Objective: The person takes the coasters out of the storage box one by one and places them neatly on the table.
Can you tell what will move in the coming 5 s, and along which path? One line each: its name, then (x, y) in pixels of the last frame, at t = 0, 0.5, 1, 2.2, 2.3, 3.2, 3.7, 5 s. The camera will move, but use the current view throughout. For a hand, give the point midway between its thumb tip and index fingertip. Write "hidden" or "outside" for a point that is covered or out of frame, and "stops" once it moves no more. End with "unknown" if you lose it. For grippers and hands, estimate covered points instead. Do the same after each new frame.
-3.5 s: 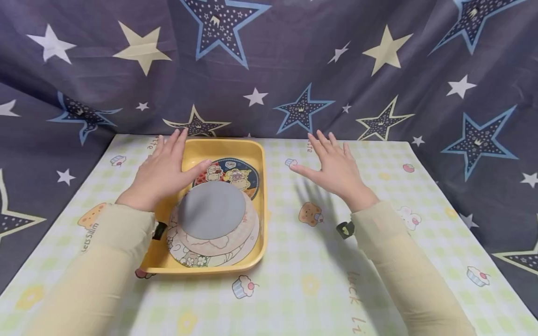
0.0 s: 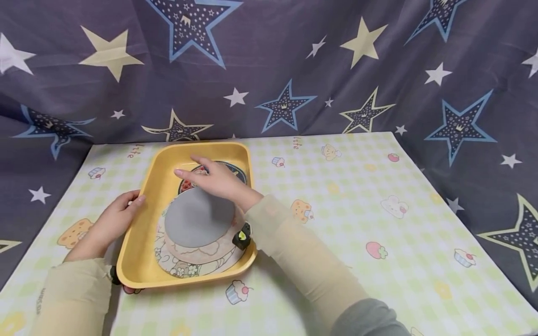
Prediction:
plain gray round coaster: (199, 217) (199, 217) (198, 217) (189, 230) (188, 230) (187, 231) (186, 218) (234, 152)
right hand: (178, 163) (181, 179) (189, 201) (195, 203) (195, 204) (195, 202) (197, 192) (258, 151)

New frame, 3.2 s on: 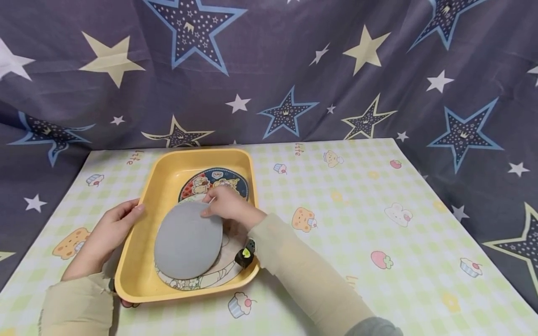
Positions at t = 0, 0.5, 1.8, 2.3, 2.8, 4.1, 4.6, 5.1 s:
plain gray round coaster: (188, 240) (187, 227) (237, 159) (258, 157) (265, 159) (281, 164) (283, 166) (283, 170)
right hand: (196, 210) (199, 200) (262, 158) (279, 158) (286, 162) (297, 167) (299, 170) (298, 173)

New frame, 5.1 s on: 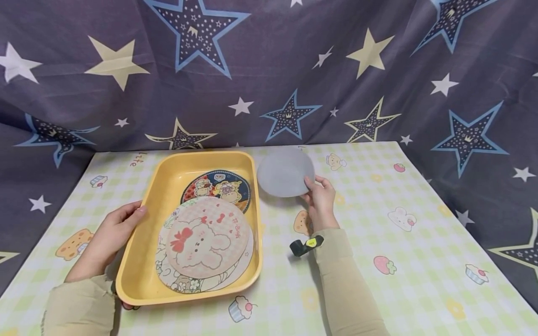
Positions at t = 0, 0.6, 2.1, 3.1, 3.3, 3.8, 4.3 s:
plain gray round coaster: (286, 173) (285, 176) (281, 188) stops
right hand: (300, 176) (299, 178) (293, 183) (297, 181) (298, 181) (300, 176) (293, 170)

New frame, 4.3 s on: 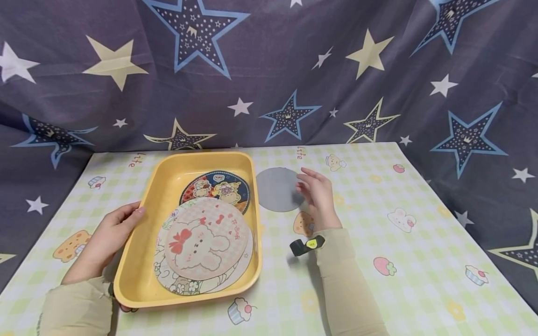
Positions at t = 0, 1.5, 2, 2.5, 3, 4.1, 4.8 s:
right hand: (292, 171) (273, 169) (262, 173) (255, 174) (246, 170) (214, 170) (195, 183)

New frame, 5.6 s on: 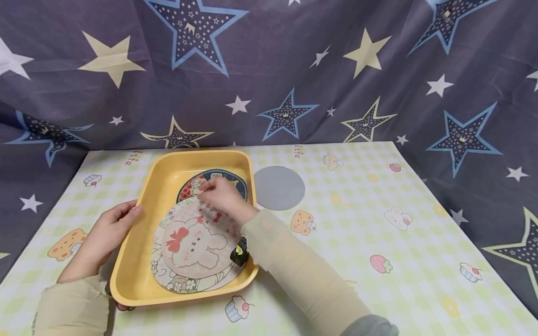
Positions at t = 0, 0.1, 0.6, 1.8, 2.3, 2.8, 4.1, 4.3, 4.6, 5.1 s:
pink bunny coaster: (203, 239) (203, 239) (203, 239) (203, 238) (203, 238) (203, 237) (199, 231) (199, 229) (197, 224) (194, 214)
right hand: (193, 192) (193, 194) (195, 203) (206, 209) (206, 211) (206, 209) (203, 199) (203, 198) (203, 196) (205, 190)

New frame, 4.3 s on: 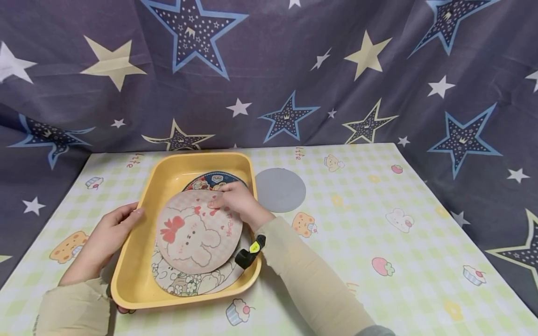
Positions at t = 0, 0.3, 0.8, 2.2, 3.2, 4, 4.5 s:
pink bunny coaster: (199, 232) (198, 227) (195, 217) (212, 194) (245, 184) (280, 174) (297, 175)
right hand: (203, 200) (204, 199) (205, 193) (233, 173) (265, 170) (297, 166) (313, 167)

